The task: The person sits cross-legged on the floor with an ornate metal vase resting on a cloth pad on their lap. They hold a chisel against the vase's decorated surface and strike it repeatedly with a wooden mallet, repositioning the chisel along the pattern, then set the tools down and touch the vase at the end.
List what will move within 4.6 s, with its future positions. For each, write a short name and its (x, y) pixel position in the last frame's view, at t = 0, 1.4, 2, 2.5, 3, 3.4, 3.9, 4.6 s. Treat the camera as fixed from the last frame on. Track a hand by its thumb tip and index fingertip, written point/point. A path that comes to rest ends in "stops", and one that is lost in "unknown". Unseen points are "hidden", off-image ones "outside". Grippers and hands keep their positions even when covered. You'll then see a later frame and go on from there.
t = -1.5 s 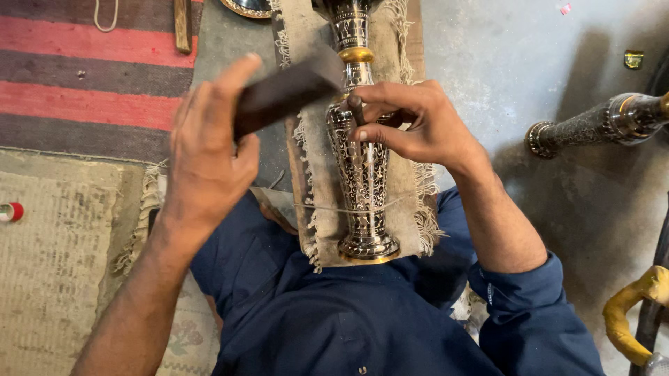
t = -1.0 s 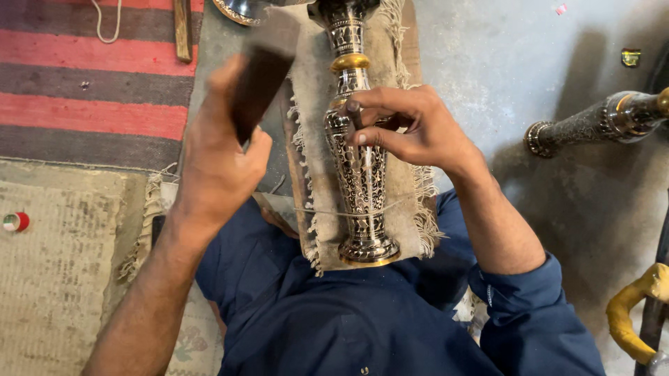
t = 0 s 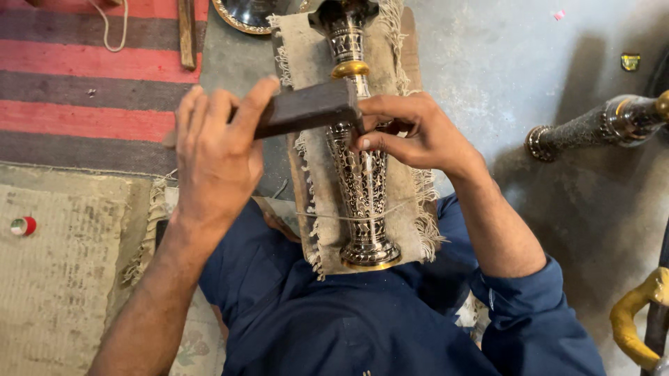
dark wooden mallet: (274, 115) (280, 102) (273, 154) (284, 121) (298, 94) (298, 92) (301, 92) (296, 100)
small metal chisel: (360, 129) (369, 129) (382, 131) (380, 132) stops
left hand: (250, 130)/(263, 75) (256, 118)/(277, 58) (301, 181)/(295, 152) (265, 156)/(269, 102) (278, 129)/(292, 63) (278, 118)/(292, 59) (277, 113)/(304, 62) (276, 106)/(299, 59)
right hand: (363, 145)/(350, 106) (368, 143)/(370, 107) (378, 144)/(378, 112) (373, 149)/(375, 112) (372, 149)/(378, 111) (371, 150)/(373, 116) (373, 150)/(375, 128) (371, 150)/(374, 122)

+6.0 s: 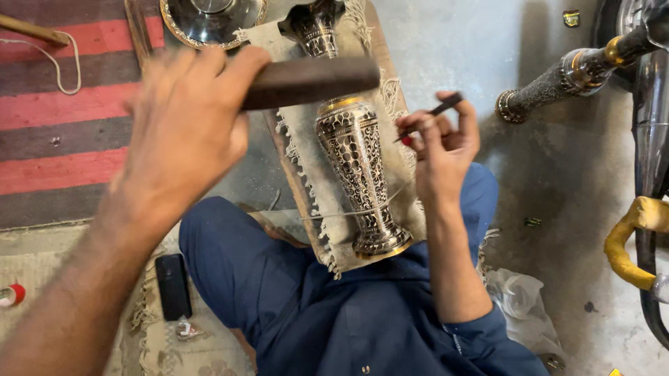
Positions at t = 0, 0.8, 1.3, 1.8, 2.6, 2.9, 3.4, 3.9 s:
dark wooden mallet: (267, 86) (299, 127) (314, 89) (291, 96) (273, 85) (300, 73) (299, 83) (279, 92)
small metal chisel: (429, 117) (387, 137) (384, 137) (384, 130) (378, 133) stops
left hand: (239, 104)/(262, 62) (282, 155)/(285, 114) (271, 88)/(306, 54) (260, 122)/(287, 66) (262, 93)/(291, 58) (268, 105)/(296, 51) (276, 102)/(295, 43) (264, 87)/(304, 43)
right hand: (416, 119)/(435, 94) (378, 145)/(390, 114) (375, 146)/(387, 122) (376, 140)/(386, 110) (372, 141)/(383, 113) (370, 142)/(380, 115) (368, 144)/(375, 115) (369, 141)/(377, 110)

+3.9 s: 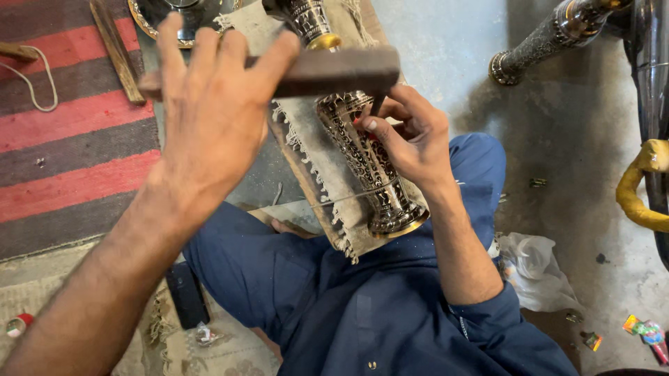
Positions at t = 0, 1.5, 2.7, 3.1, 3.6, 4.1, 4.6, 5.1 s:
dark wooden mallet: (274, 76) (285, 85) (267, 90) (270, 89) (270, 84) (270, 72) (264, 110) (267, 175)
small metal chisel: (374, 108) (382, 109) (380, 106) (378, 106) (376, 106) (374, 106) (404, 96) (402, 76)
left hand: (257, 73)/(295, 19) (250, 107)/(267, 45) (246, 95)/(269, 46) (257, 94)/(271, 45) (255, 104)/(265, 46) (252, 100)/(252, 35) (243, 131)/(252, 86) (307, 184)/(293, 158)
right hand: (369, 120)/(373, 86) (374, 118)/(385, 93) (374, 112)/(382, 92) (372, 113)/(380, 81) (369, 116)/(375, 86) (369, 116)/(372, 83) (399, 99)/(414, 68) (392, 86)/(405, 56)

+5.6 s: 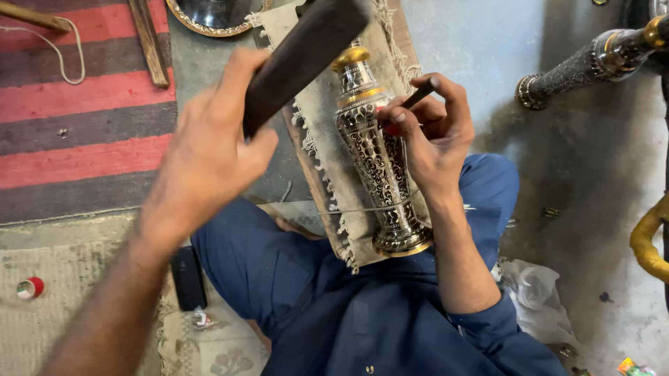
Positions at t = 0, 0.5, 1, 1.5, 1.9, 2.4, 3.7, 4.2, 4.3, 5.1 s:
dark wooden mallet: (287, 71) (355, 18) (308, 41) (344, 26) (342, 26) (323, 42) (291, 50) (282, 159) (281, 158) (294, 68)
small metal chisel: (410, 102) (405, 103) (400, 104) (398, 104) (397, 103) (393, 104) (394, 95) (391, 99) (390, 102) (398, 97)
left hand: (267, 122)/(263, 59) (294, 78)/outside (294, 47)/(343, 4) (282, 49)/outside (300, 58)/outside (288, 52)/(330, 6) (271, 48)/(323, 4) (316, 172)/(303, 148) (318, 172)/(304, 146) (267, 81)/(304, 16)
right hand: (397, 109)/(421, 80) (391, 113)/(416, 82) (387, 114)/(411, 82) (386, 114)/(405, 82) (385, 113)/(401, 81) (384, 114)/(397, 81) (390, 99)/(403, 67) (386, 114)/(391, 74) (384, 113)/(392, 78) (388, 108)/(403, 73)

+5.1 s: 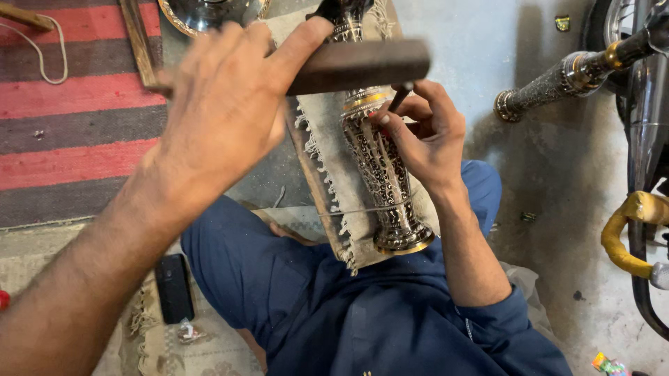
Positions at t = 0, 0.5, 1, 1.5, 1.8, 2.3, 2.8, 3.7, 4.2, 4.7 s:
dark wooden mallet: (303, 71) (293, 74) (310, 58) (310, 55) (289, 55) (297, 56) (285, 97) (305, 101) (302, 94) (308, 80)
small metal chisel: (394, 104) (391, 108) (390, 106) (390, 106) (390, 103) (391, 103) (426, 88) (388, 106) stops
left hand: (275, 83)/(317, 22) (276, 81)/(318, 30) (271, 71)/(309, 11) (281, 78)/(308, 5) (272, 70)/(309, 19) (276, 66)/outside (260, 130)/(268, 76) (288, 139)/(282, 83) (280, 119)/(296, 55) (273, 111)/(298, 62)
right hand: (384, 115)/(400, 82) (384, 115)/(397, 85) (382, 118)/(393, 84) (384, 118)/(390, 83) (383, 118)/(389, 84) (382, 115)/(394, 81) (414, 93)/(428, 62) (382, 118)/(388, 86) stops

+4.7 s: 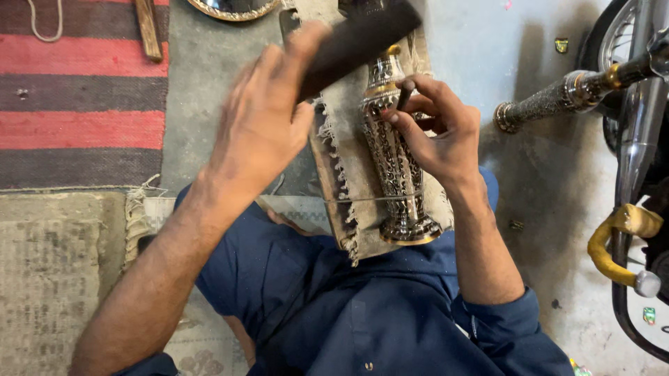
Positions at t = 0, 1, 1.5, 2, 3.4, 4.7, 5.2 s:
dark wooden mallet: (329, 63) (322, 68) (316, 60) (287, 83) (323, 46) (348, 30) (315, 43)
small metal chisel: (401, 102) (397, 103) (404, 97) (407, 90) (413, 100) (410, 100) (406, 100)
left hand: (288, 92)/(324, 42) (294, 86)/(320, 25) (293, 77)/(315, 15) (260, 87)/(292, 45) (309, 59)/outside (299, 46)/outside (302, 39)/outside
right hand: (391, 112)/(403, 80) (393, 116)/(396, 80) (395, 107)/(406, 72) (408, 97)/(419, 61) (402, 105)/(426, 76) (401, 109)/(417, 83) (402, 109)/(414, 76)

